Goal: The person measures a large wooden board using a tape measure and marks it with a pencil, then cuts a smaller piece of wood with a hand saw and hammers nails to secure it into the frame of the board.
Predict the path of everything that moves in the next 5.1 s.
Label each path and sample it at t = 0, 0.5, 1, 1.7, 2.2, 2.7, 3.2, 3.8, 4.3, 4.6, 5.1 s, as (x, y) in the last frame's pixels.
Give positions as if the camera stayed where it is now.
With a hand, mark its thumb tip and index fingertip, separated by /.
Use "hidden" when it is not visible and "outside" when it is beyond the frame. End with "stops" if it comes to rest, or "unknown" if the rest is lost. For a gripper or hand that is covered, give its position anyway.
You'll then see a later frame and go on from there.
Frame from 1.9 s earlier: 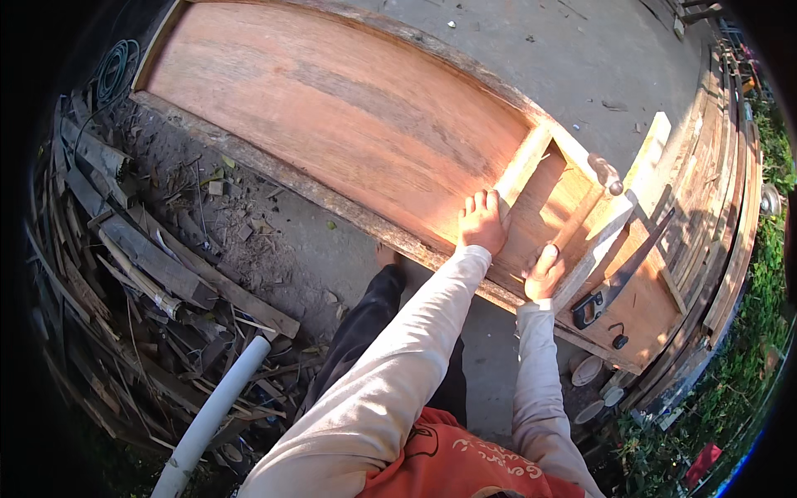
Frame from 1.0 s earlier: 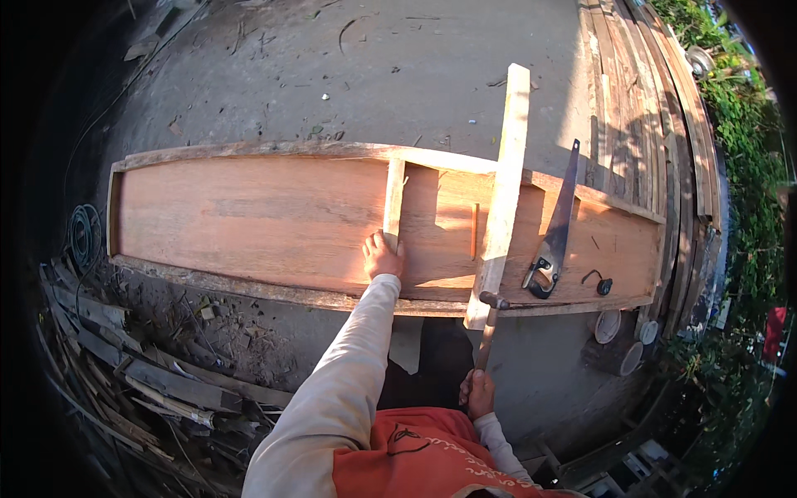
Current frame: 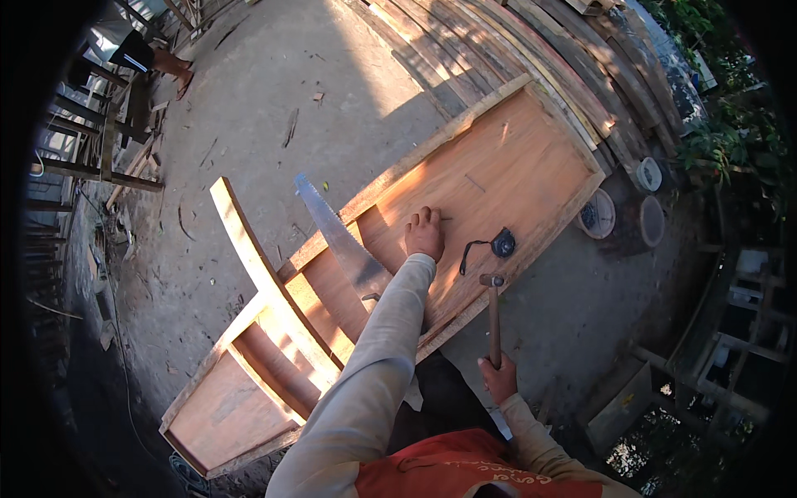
ball-peen hammer with wooden handle: (494, 319) (498, 344) (491, 154) (325, 417) outside hidden outside (197, 415) (195, 405) (174, 374) (171, 324)
metal nail: (445, 219) (423, 244) (407, 308) (381, 402) hidden hidden hidden hidden hidden hidden hidden
metal nail: (474, 183) (474, 183) (478, 180) (337, 447) hidden hidden hidden hidden (221, 438) (188, 386) (201, 334)
left hand: (440, 231)/(437, 217) (418, 258)/(413, 242) (355, 418)/(351, 408) (328, 447)/(333, 436) (258, 460)/(260, 457) (261, 462)/(262, 457) (261, 465)/(263, 460) (254, 463)/(252, 458) (219, 438)/(222, 434) (183, 385)/(184, 381) (197, 329)/(200, 331)
right hand: (480, 360)/(484, 363) (484, 376)/(489, 377) (482, 191)/(494, 181) (336, 452)/(340, 445) outside unknown

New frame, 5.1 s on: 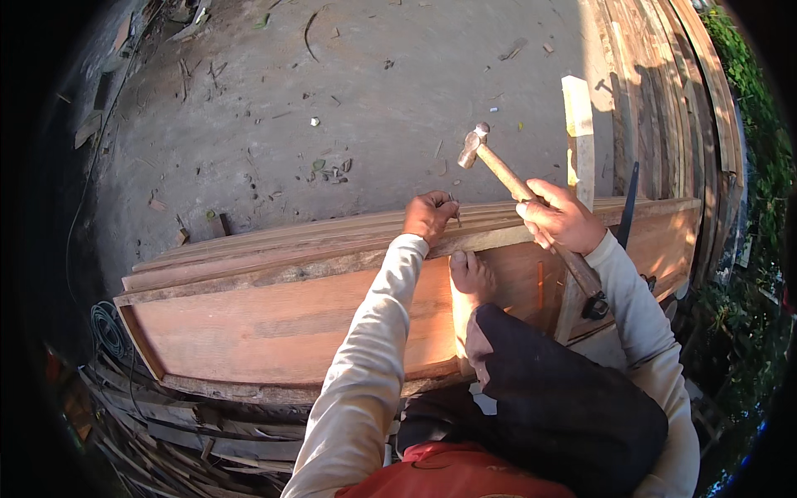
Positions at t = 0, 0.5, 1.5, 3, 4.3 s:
ball-peen hammer with wooden handle: (517, 189) (509, 184) (487, 167) (487, 178) (489, 196)
metal nail: (458, 218) (456, 211) (451, 200) (452, 203) (452, 227)
left hand: (457, 206)/(452, 210) (442, 215)/(438, 209) (448, 197)/(448, 199) (448, 202)/(447, 206) (390, 210)/(385, 207)
right hand: (522, 201)/(519, 202) (515, 199)/(520, 205) (489, 175)/(499, 184) (489, 177)/(496, 183) (493, 202)/(497, 193)

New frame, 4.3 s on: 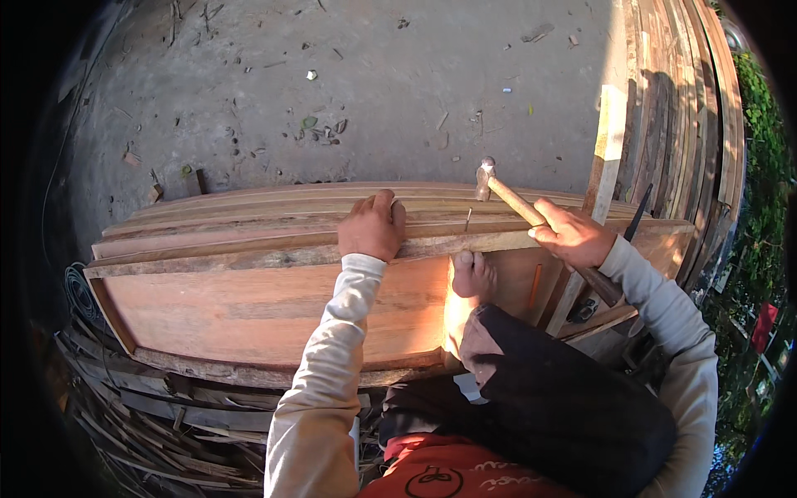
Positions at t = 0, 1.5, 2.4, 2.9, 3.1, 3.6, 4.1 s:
ball-peen hammer with wooden handle: (530, 215) (519, 220) (626, 166) (492, 260) (563, 258) (667, 103) (661, 58)
metal nail: hidden (389, 212) hidden hidden (385, 221) (378, 206) (375, 204)
left hand: (395, 203)/(388, 199) (393, 209)/(381, 207) (383, 214)/(373, 211) (381, 217)/(370, 219) (388, 216)/(377, 220) (382, 203)/(371, 205) (378, 202)/(367, 206)
right hand: (535, 224)/(540, 213) (528, 245)/(541, 243) (597, 211)/(592, 200) (506, 281)/(520, 270) (525, 290)/(535, 273) (642, 133)/(626, 135) (628, 85)/(616, 105)

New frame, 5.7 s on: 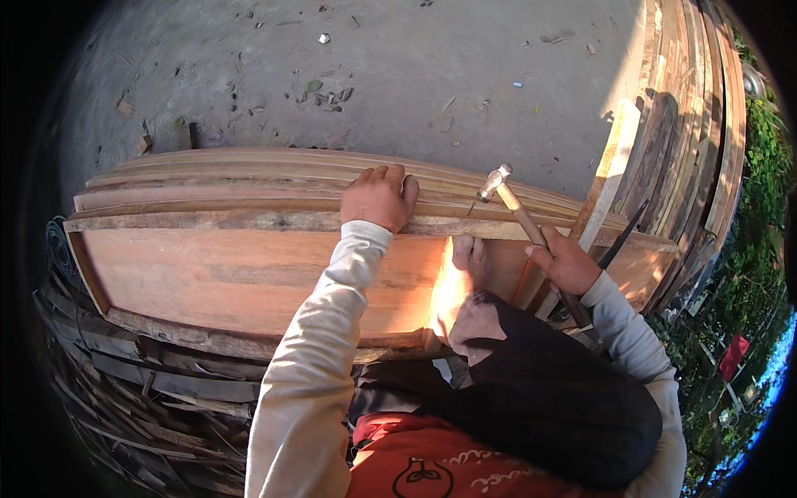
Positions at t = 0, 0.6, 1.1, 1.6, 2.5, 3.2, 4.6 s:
ball-peen hammer with wooden handle: (530, 229) (609, 132) (694, 120) (705, 136) (672, 113) (549, 142) (504, 431)
metal nail: (406, 182) (398, 181) (400, 179) (392, 170) (391, 168) (393, 170) hidden
left hand: (407, 180)/(395, 177) (402, 180)/(390, 180) (405, 177)/(392, 174) (395, 170)/(383, 169) (397, 169)/(384, 166) (398, 172)/(387, 166) (411, 382)/(413, 374)
right hand: (544, 241)/(555, 241) (613, 179)/(604, 187) (667, 147)/(647, 153) (679, 136)/(660, 142) (620, 135)/(614, 151) (568, 161)/(573, 173) (505, 420)/(498, 422)

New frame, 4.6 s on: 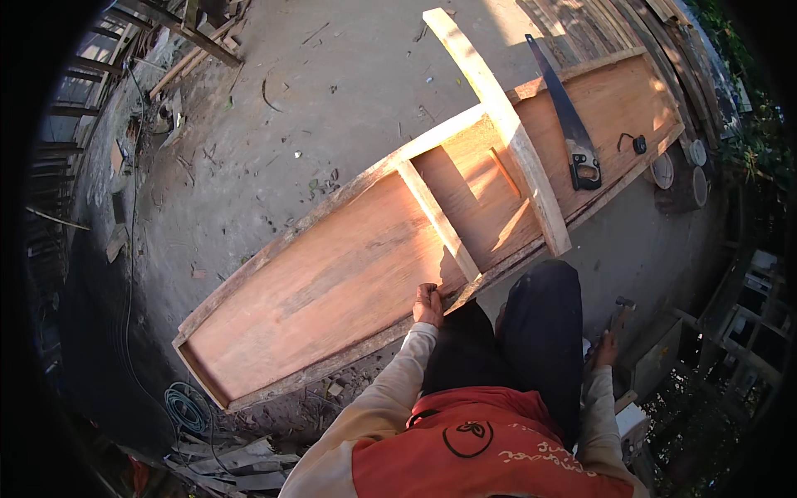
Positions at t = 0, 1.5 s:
ball-peen hammer with wooden handle: (610, 334) (556, 376)
left hand: (433, 291)/(433, 285) (542, 295)/(542, 294)
right hand: (601, 319)/(597, 326) (555, 376)/(550, 374)

